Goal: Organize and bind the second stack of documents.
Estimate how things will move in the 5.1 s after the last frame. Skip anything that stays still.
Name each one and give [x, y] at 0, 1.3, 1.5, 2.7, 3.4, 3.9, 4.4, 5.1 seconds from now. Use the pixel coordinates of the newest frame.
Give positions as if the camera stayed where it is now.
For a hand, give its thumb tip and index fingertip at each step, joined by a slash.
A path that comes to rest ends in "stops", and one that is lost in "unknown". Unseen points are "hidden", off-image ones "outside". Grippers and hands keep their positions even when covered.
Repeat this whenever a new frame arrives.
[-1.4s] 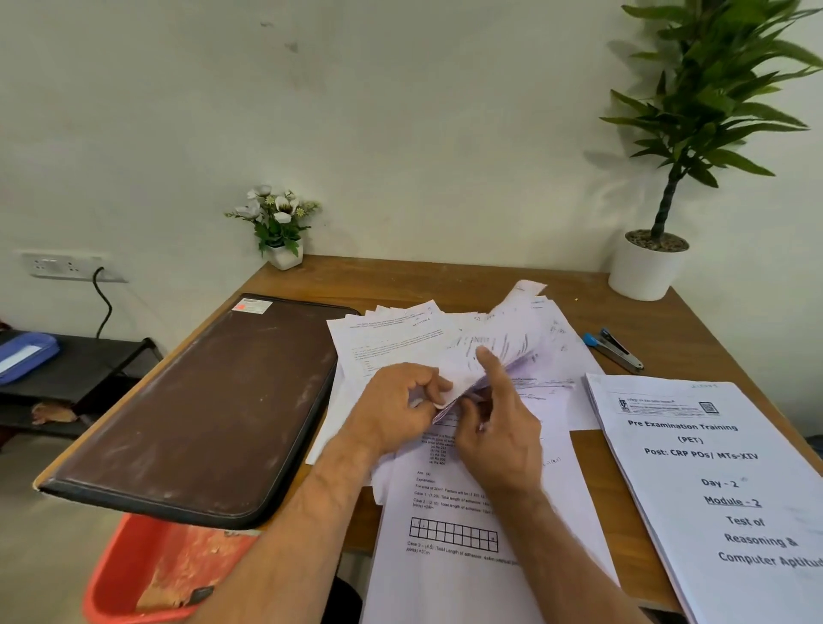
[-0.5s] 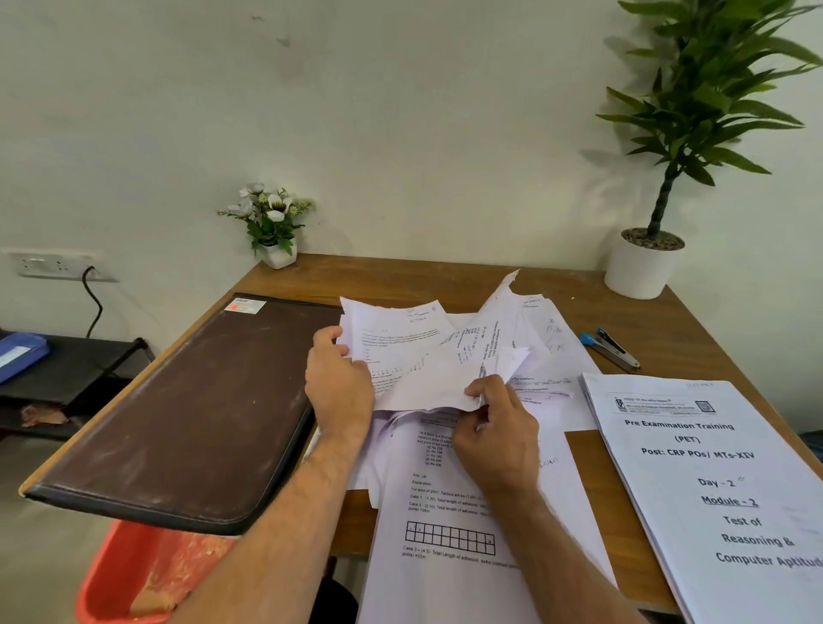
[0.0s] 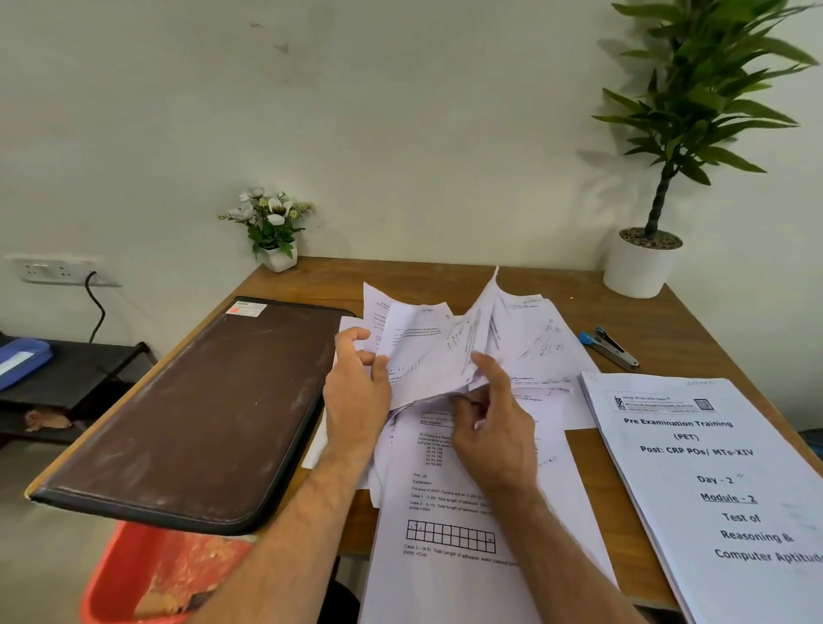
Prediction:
stack of printed sheets with a grid diagram on top: [460, 479] [460, 481] [460, 481] [463, 484] [459, 481] [458, 478] [464, 423] [455, 315]
left hand: [380, 354]/[361, 333] [383, 365]/[354, 344] [388, 358]/[345, 341] [417, 391]/[420, 393] [483, 384]/[497, 371] [455, 353]/[458, 349] [382, 294]/[387, 289] [370, 170]/[373, 167]
right hand: [453, 398]/[472, 353] [454, 412]/[452, 396] [455, 409]/[455, 394] [457, 417]/[456, 395] [457, 403]/[473, 380] [466, 408]/[463, 392] [459, 336]/[475, 270] [488, 169]/[479, 153]

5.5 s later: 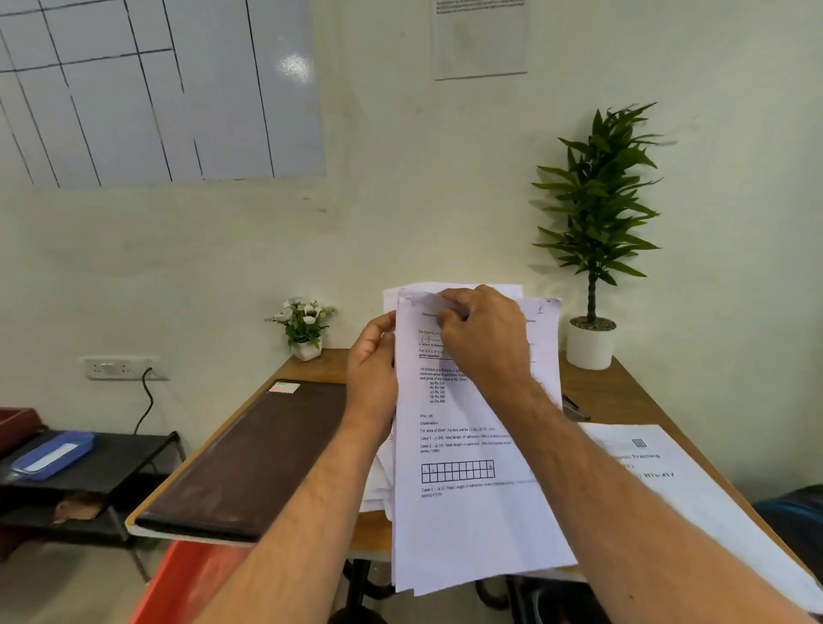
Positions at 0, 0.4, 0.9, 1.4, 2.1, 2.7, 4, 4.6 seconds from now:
stack of printed sheets with a grid diagram on top: [473, 431] [481, 473] [461, 517] [464, 515] [464, 518] [452, 505] [457, 478] [441, 461]
left hand: [398, 334]/[410, 320] [430, 398]/[438, 393] [410, 440]/[420, 435] [408, 432]/[412, 440] [396, 436]/[401, 433] [404, 444]/[395, 427] [414, 449]/[415, 434] [389, 448]/[398, 431]
right hand: [451, 307]/[443, 290] [453, 364]/[447, 349] [450, 441]/[444, 435] [456, 444]/[454, 443] [445, 436]/[442, 435] [439, 430]/[449, 399] [497, 447]/[496, 446] [492, 459]/[487, 459]

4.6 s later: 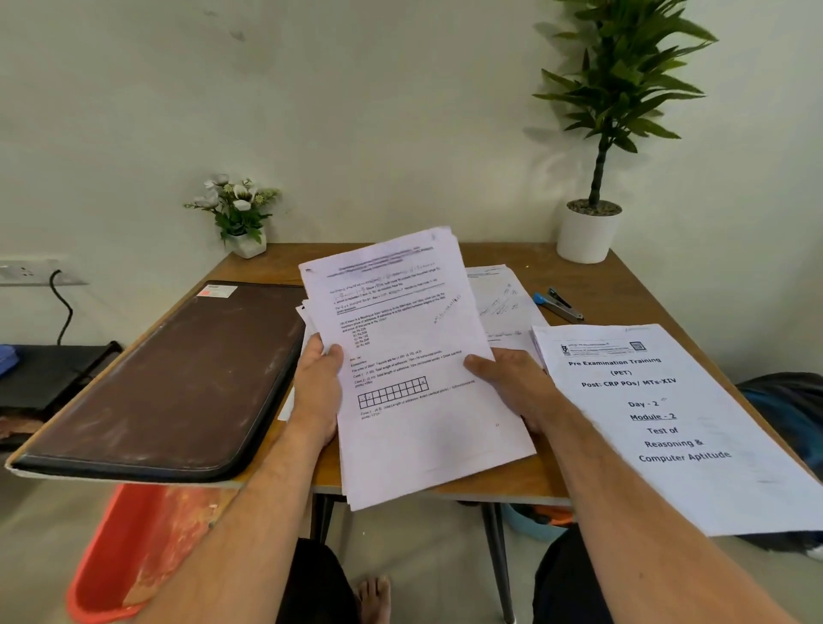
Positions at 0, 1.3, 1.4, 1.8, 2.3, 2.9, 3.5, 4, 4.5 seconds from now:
stack of printed sheets with a grid diagram on top: [406, 360] [443, 318] [442, 316] [439, 317] [439, 311] [447, 317] [466, 366] [473, 391] [476, 402]
left hand: [341, 347]/[352, 327] [373, 240]/[360, 214] [376, 222]/[370, 206] [374, 201]/[353, 154] [338, 177]/[313, 126] [350, 201]/[369, 187] [378, 257]/[394, 261] [406, 298]/[418, 301] [410, 307]/[416, 314]
right hand: [468, 355]/[462, 355] [491, 249]/[495, 239] [495, 238]/[497, 231] [500, 234]/[500, 224] [491, 239]/[491, 236] [490, 275]/[498, 260] [492, 306]/[491, 292] [524, 319]/[531, 312] [561, 304]/[553, 300]

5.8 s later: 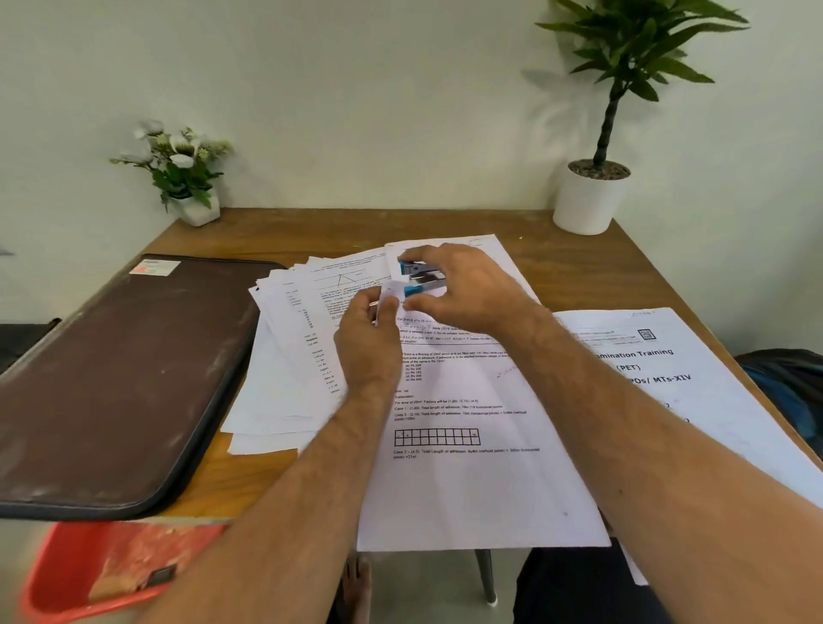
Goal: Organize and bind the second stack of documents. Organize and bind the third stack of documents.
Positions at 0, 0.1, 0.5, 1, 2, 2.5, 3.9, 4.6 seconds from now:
stack of printed sheets with a grid diagram on top: [465, 399] [466, 398] [470, 400] [472, 398] [470, 402] [461, 402] [432, 358] [512, 345]
small blue and silver stapler: [424, 278] [420, 276] [408, 286] [399, 284] [407, 275] [497, 269] hidden hidden
left hand: [388, 285]/[388, 287] [386, 286]/[389, 288] [386, 299]/[391, 303] [387, 288]/[382, 300] [383, 297]/[378, 293] [377, 290]/[379, 291] [334, 264]/[340, 266] [462, 314]/[463, 296]
right hand: [407, 296]/[403, 255] [402, 292]/[398, 255] [398, 308]/[385, 278] [393, 304]/[378, 282] [399, 294]/[388, 266] [504, 275]/[500, 269] [503, 289]/[526, 263] [625, 319]/[610, 321]

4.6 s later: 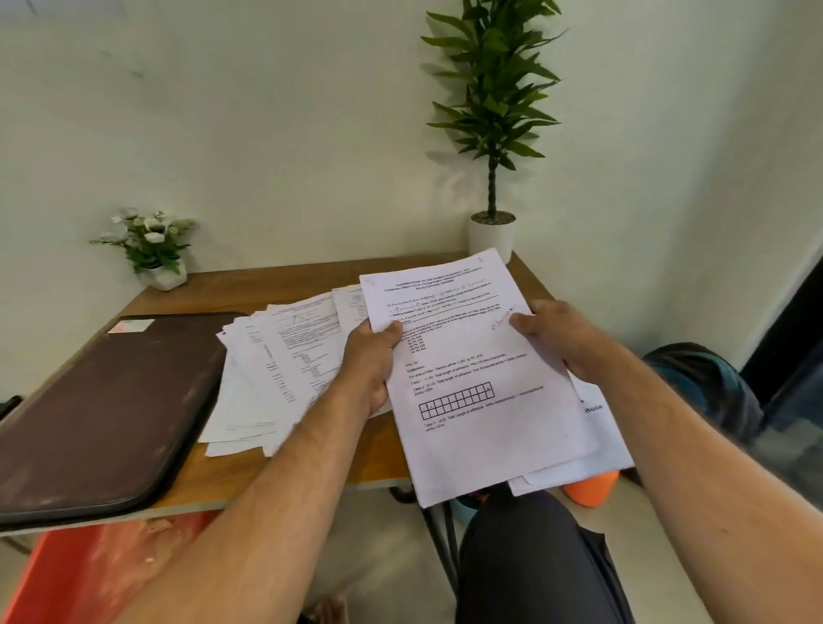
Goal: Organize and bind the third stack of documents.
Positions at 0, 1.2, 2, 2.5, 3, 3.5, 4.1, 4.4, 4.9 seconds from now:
stack of printed sheets with a grid diagram on top: [465, 367] [540, 400] [539, 406] [577, 406] stops
small blue and silver stapler: hidden [453, 315] [453, 315] [458, 318] [460, 303] [471, 303] [490, 310] stops
loose printed sheets with handwritten notes: [315, 347] [315, 347] [315, 347] [315, 347] [315, 347] [315, 347] [370, 321] [355, 330] [343, 329]
left hand: [401, 326]/[403, 314] [479, 354]/[470, 342] [479, 363]/[470, 351] [420, 334]/[420, 321] [414, 342]/[386, 325] [411, 347]/[376, 329] [319, 338]/[321, 330] [320, 360]/[285, 348] [327, 357]/[327, 350]
right hand: [511, 319]/[504, 322] [595, 366]/[603, 344] [591, 374]/[576, 364] [471, 322]/[472, 306] [469, 306]/[468, 303] [461, 303]/[464, 292] [376, 355]/[386, 340] [382, 358]/[387, 347] [370, 349]/[381, 353]

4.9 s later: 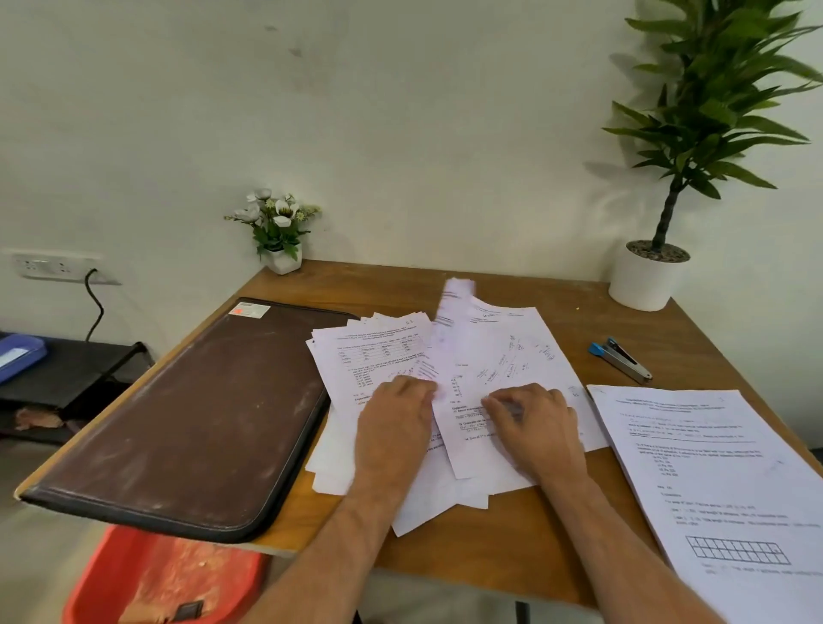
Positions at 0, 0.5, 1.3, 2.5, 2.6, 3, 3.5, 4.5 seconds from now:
left hand: [430, 395]/[430, 386] [392, 387]/[387, 364] [369, 387]/[324, 360] [367, 389]/[341, 365] [363, 378]/[329, 361] [428, 381]/[427, 374] [432, 397]/[416, 394] [380, 383]/[373, 379]
right hand: [483, 396]/[490, 397] [463, 376]/[473, 396] [435, 388]/[468, 361] [484, 387]/[478, 415] [478, 384]/[473, 411] [463, 369]/[494, 353] [461, 372]/[480, 351] [456, 379]/[461, 339]

